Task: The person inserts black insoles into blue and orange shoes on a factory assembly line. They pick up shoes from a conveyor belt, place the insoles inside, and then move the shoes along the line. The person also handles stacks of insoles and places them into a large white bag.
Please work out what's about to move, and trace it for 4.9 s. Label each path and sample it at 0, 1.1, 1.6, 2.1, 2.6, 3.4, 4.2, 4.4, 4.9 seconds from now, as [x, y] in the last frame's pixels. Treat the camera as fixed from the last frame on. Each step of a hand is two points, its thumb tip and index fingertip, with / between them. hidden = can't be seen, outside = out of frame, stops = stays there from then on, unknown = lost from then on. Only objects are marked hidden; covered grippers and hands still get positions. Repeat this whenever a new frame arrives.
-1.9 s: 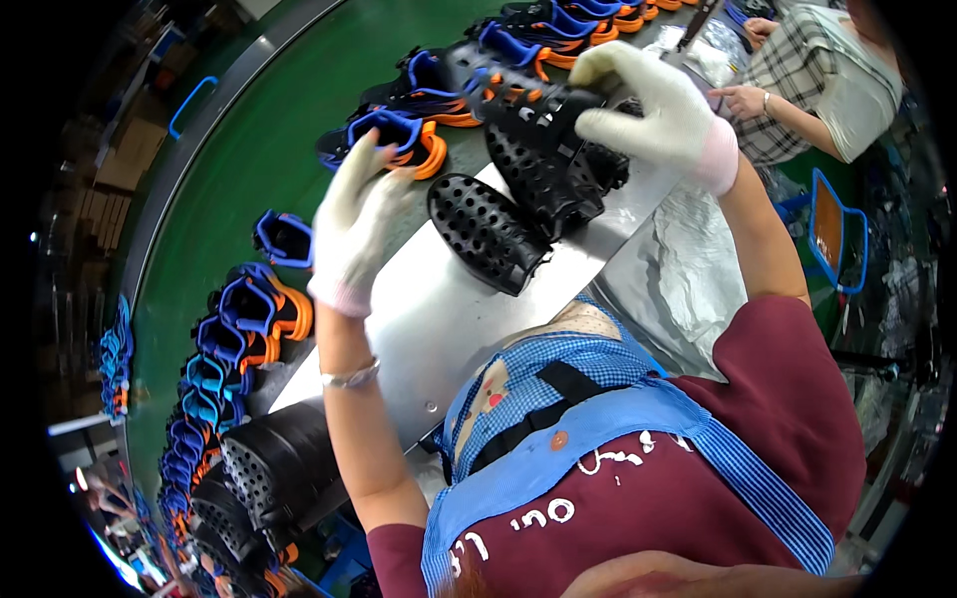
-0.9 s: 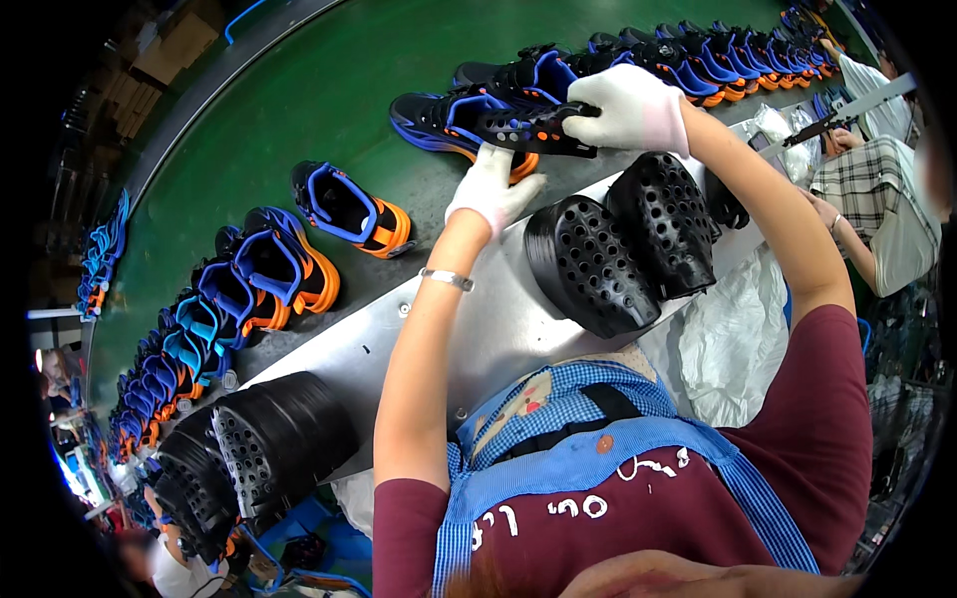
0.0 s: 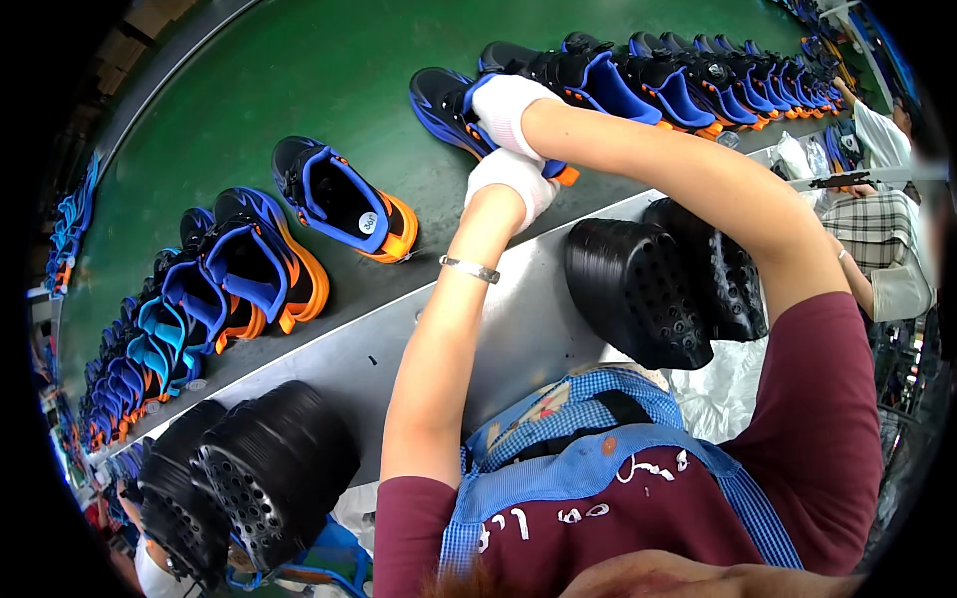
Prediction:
black, blue and orange sneaker: [476, 124] [416, 196] [385, 217] stops
black, blue and orange sneaker: [568, 82] [568, 82] [568, 82] [530, 136] [635, 160] [507, 136] [501, 135] [498, 132] [525, 162]
black perforated shoe insert: hidden [712, 222] [717, 226] [761, 211] [619, 254] [554, 148] hidden hidden hidden
left hand: [555, 183]/[531, 178] [436, 226]/[405, 194] [592, 156]/[585, 114] [536, 180]/[533, 162] [594, 191]/[615, 156] [537, 198]/[535, 180] [562, 201]/[543, 200] [562, 197]/[539, 193] [557, 355]/[570, 335]
right hand: [488, 124]/[485, 119] [731, 245]/[734, 218] [722, 261]/[731, 237] [766, 248]/[778, 223] [697, 297]/[694, 224] [582, 156]/[610, 129] [507, 134]/[505, 130] [509, 134]/[507, 129] [758, 229]/[747, 213]

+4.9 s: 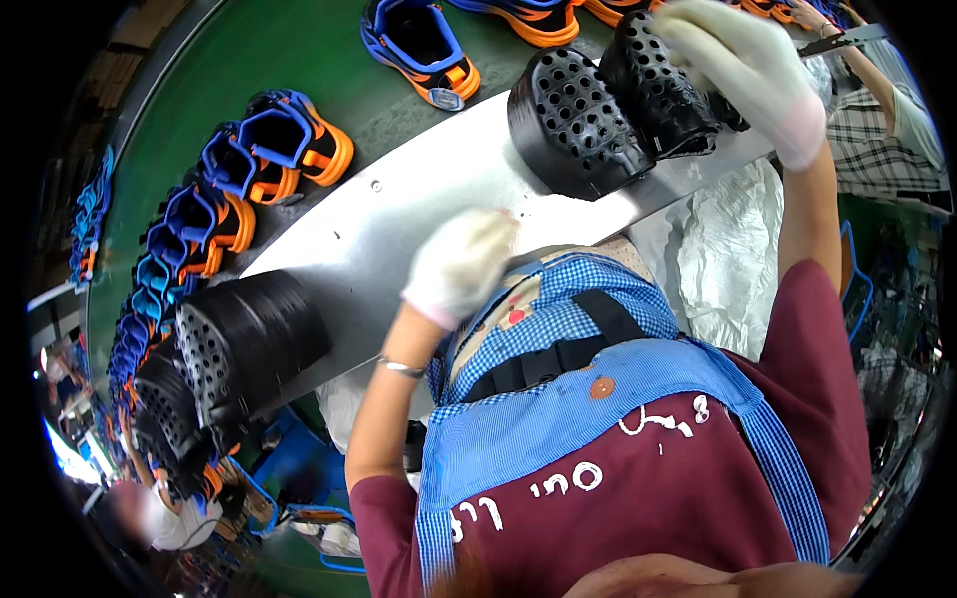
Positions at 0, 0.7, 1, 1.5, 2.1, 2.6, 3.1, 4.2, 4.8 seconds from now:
black, blue and orange sneaker: [419, 52] [419, 52] [419, 52] [419, 52] [384, 52] [341, 63] stops
black, blue and orange sneaker: [520, 18] [520, 18] [520, 18] [520, 18] [520, 18] [461, 29] [425, 0] [411, 46] [402, 58]
black perforated shoe insert: [729, 82] [729, 82] [729, 82] [729, 82] [727, 83] [747, 40] [490, 35] hidden hidden
left hand: [494, 247]/[506, 223] [404, 192]/[388, 166] [339, 224]/[318, 209] [432, 115]/[420, 79] [406, 79]/[390, 60] [484, 56]/[474, 50] [443, 44]/[470, 17] [464, 86]/[453, 81] [480, 95]/[459, 101]
right hand: [662, 34]/[656, 32] [746, 133]/[735, 127] [755, 123]/[753, 123] [718, 102]/[731, 91] [727, 112]/[742, 106] [735, 73]/[750, 54] [562, 70]/[557, 21] [435, 52]/[451, 48] [414, 55]/[420, 51]

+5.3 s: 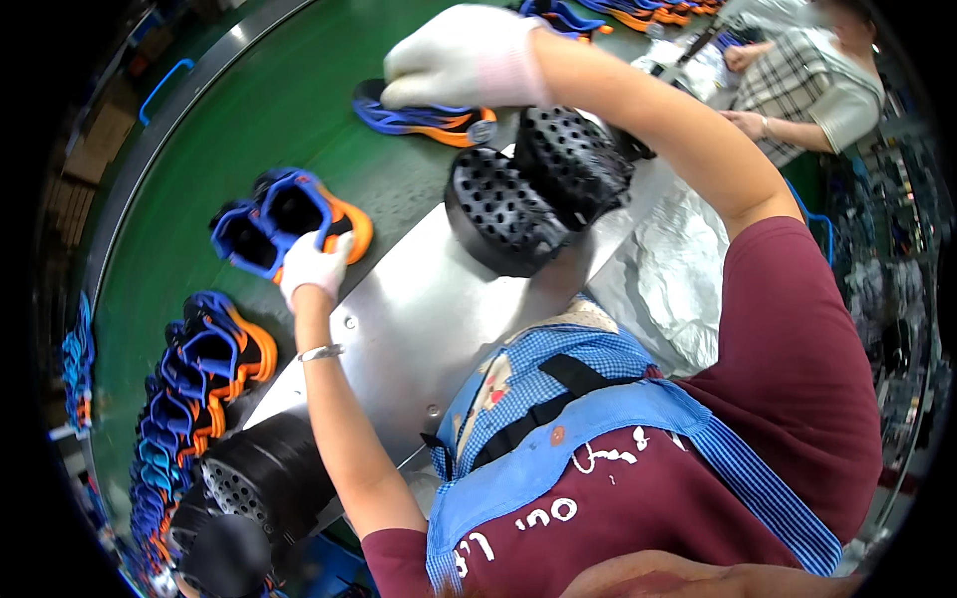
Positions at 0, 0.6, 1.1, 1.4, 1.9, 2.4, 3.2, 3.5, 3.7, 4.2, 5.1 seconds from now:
black, blue and orange sneaker: [314, 212] [268, 238] stops
black, blue and orange sneaker: [423, 115] [423, 115] [418, 124] [374, 171] [342, 164] [368, 208] [363, 188] [379, 196] [348, 190] [353, 190] [294, 225]
black perforated shoe insert: [587, 166] [587, 166] [607, 144] [621, 101] [376, 215] [395, 169] hidden hidden hidden hidden hidden
left hand: [351, 232]/[334, 240] [383, 170]/[369, 140] [439, 154]/[429, 152] [386, 196]/[373, 174] [288, 193]/[330, 151] [328, 179]/[306, 164] [316, 149]/[320, 172] [359, 187]/[344, 189] [414, 216]/[398, 210] [423, 216]/[407, 228] [386, 181]/[371, 152]
right hand: [407, 104]/[426, 90] [617, 182]/[622, 152] [631, 173]/[639, 144] [645, 131]/[656, 99] [447, 233]/[422, 168] [444, 168]/[473, 136] [372, 188]/[399, 164] [368, 185]/[369, 181] [364, 186]/[364, 182] [353, 193]/[359, 180] [649, 148]/[660, 130]

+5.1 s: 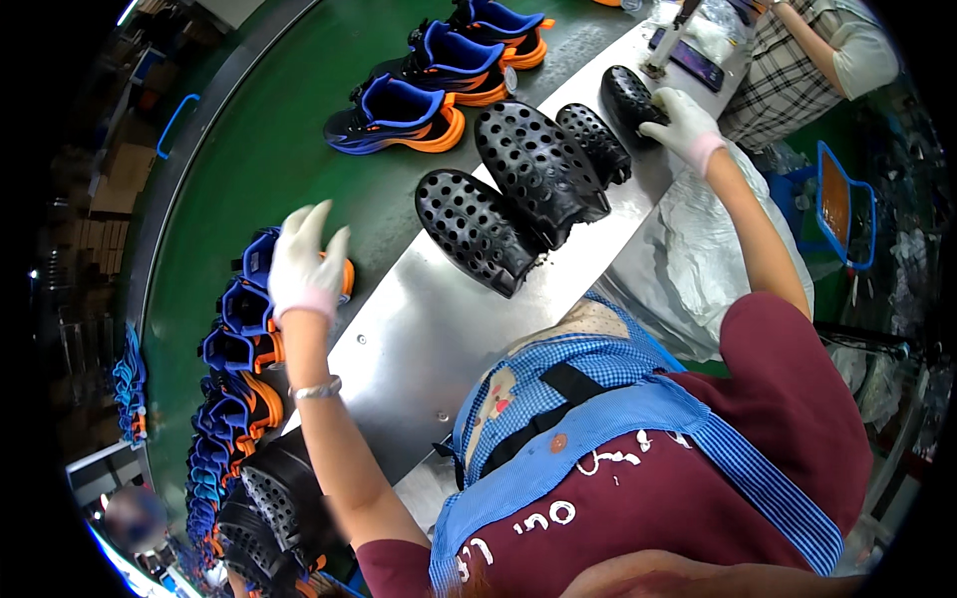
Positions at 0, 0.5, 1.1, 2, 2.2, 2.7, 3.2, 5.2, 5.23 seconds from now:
black, blue and orange sneaker: [395, 117] [387, 137] [273, 237] [319, 227] [323, 223] [320, 220] [308, 242] [270, 282] [270, 282]
black perforated shoe insert: [631, 102] [580, 54] [316, 273] hidden hidden hidden hidden hidden hidden
black perforated shoe insert: [594, 142] [594, 142] [594, 142] [594, 142] [594, 142] [594, 142] [594, 142] [562, 72] [537, 71]
left hand: [342, 233]/[324, 205] [419, 157]/[406, 155] [291, 275]/[308, 213] [388, 233]/[386, 234] [401, 236]/[396, 238] [401, 228]/[386, 232] [336, 266]/[313, 238] [339, 207]/[325, 185] [338, 197]/[327, 176]
right hand: [645, 124]/[657, 99] [621, 79]/[627, 49] [367, 248]/[341, 207] [334, 217]/[350, 198] [341, 222]/[348, 212] [315, 232]/[326, 221] [530, 52]/[523, 35] [617, 100]/[613, 65] [604, 95]/[596, 55]

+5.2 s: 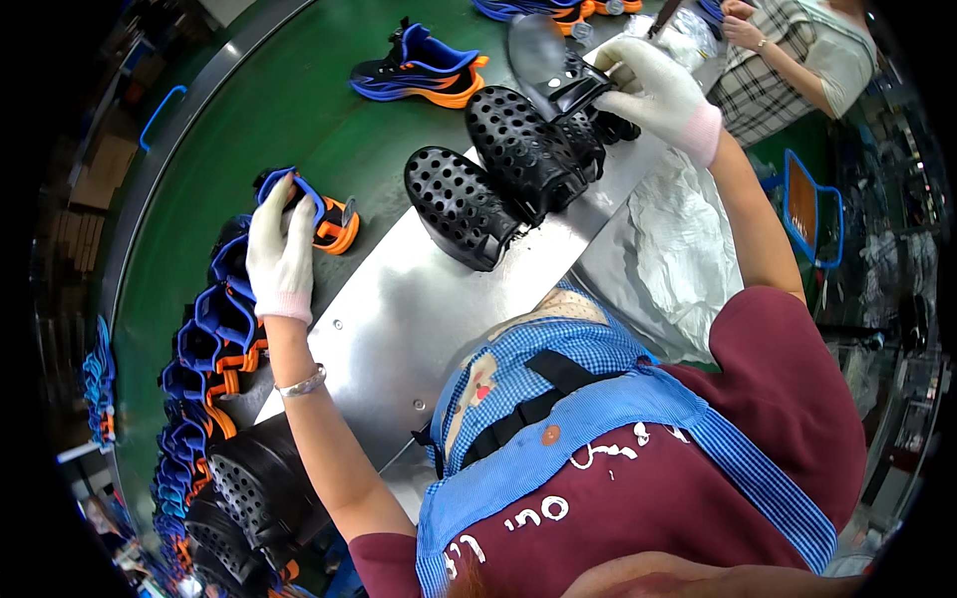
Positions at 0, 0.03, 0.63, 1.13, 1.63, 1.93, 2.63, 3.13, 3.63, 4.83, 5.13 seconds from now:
black, blue and orange sneaker: [309, 212] [309, 212] [309, 212] [286, 211] [299, 213] [294, 212] [281, 241] [259, 257] stops
black, blue and orange sneaker: [419, 69] [419, 69] [419, 69] [419, 69] [419, 69] [419, 69] [419, 69] [419, 69] [388, 118] [322, 165] [327, 168]
black perforated shoe insert: [553, 67] [530, 62] [316, 268] [302, 205] hidden hidden hidden hidden hidden hidden hidden
black perforated shoe insert: [610, 103] [610, 103] [610, 103] [610, 103] [610, 103] [610, 103] [610, 103] [616, 102] [625, 89] [355, 154] [340, 157]
left hand: [310, 198]/[296, 176] [309, 188]/[299, 166] [260, 260]/[282, 236] [347, 237]/[322, 220] [366, 224]/[360, 227] [363, 213]/[349, 234] [320, 251]/[310, 263] [369, 151]/[365, 114] [390, 149]/[385, 142] [385, 191]/[369, 164] [376, 187]/[377, 177]
right hand: [603, 102]/[602, 67] [592, 95]/[586, 55] [356, 270]/[365, 219] [318, 193]/[341, 164] [312, 216]/[315, 213] [295, 216]/[298, 208] [620, 73]/[620, 64] [626, 129]/[638, 112] [643, 113]/[657, 96] [375, 138]/[407, 111] [335, 148]/[356, 128]

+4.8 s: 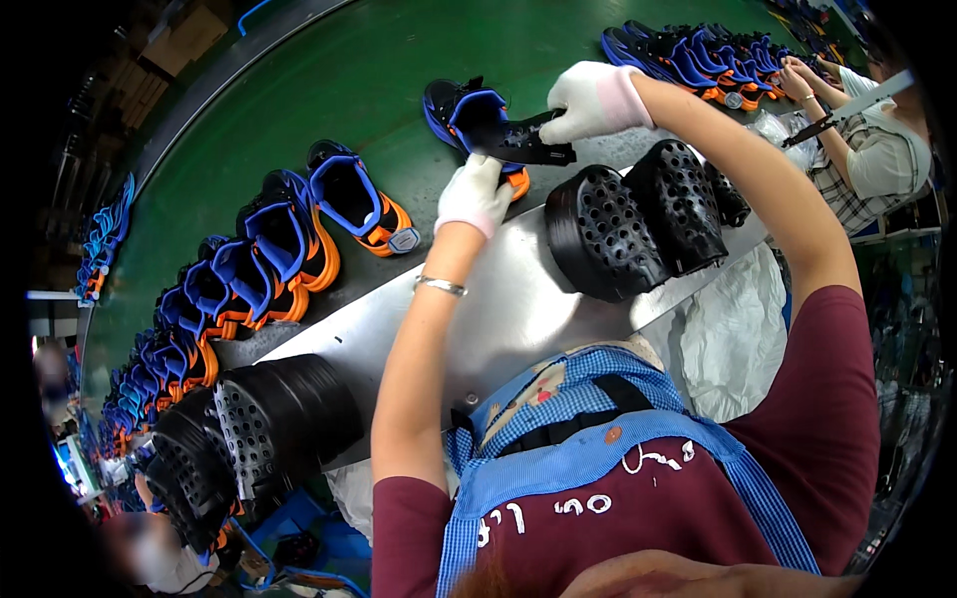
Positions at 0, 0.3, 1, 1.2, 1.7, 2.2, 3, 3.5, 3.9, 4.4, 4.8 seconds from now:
black, blue and orange sneaker: [471, 132] [470, 136] [481, 138] [475, 143] [465, 150] [470, 151] [448, 147] stops
black, blue and orange sneaker: [658, 60] [658, 60] [658, 60] [652, 73] [619, 84] [534, 116] [534, 116] [534, 116] [534, 116] [496, 128] [489, 139]
black, blue and orange sneaker: [699, 63] [699, 63] [699, 63] [688, 69] [662, 84] [569, 85] stops
black perforated shoe insert: [516, 138] [487, 132] hidden hidden hidden hidden hidden hidden hidden hidden hidden
black perforated shoe insert: [707, 206] [707, 206] [707, 206] [707, 206] [707, 206] [707, 206] [707, 211] [612, 140] [542, 129] [526, 122] hidden
left hand: [519, 184]/[509, 152] [507, 176]/[508, 166] [517, 188]/[496, 190] [511, 194]/[497, 193] [501, 202]/[479, 202] [493, 194]/[475, 194] [481, 182]/[464, 149] [558, 81]/[584, 85] [516, 90]/[518, 92] [540, 182]/[527, 151] [550, 180]/[538, 172]
right hand: [548, 134]/[580, 123] [490, 121]/[512, 111] [499, 123]/[519, 126] [641, 40]/[643, 42] [647, 75]/[653, 72] [620, 92]/[616, 86] [735, 213]/[736, 201] [682, 148]/[654, 108] [582, 151]/[586, 128] [538, 110]/[553, 102] [510, 133]/[501, 130]

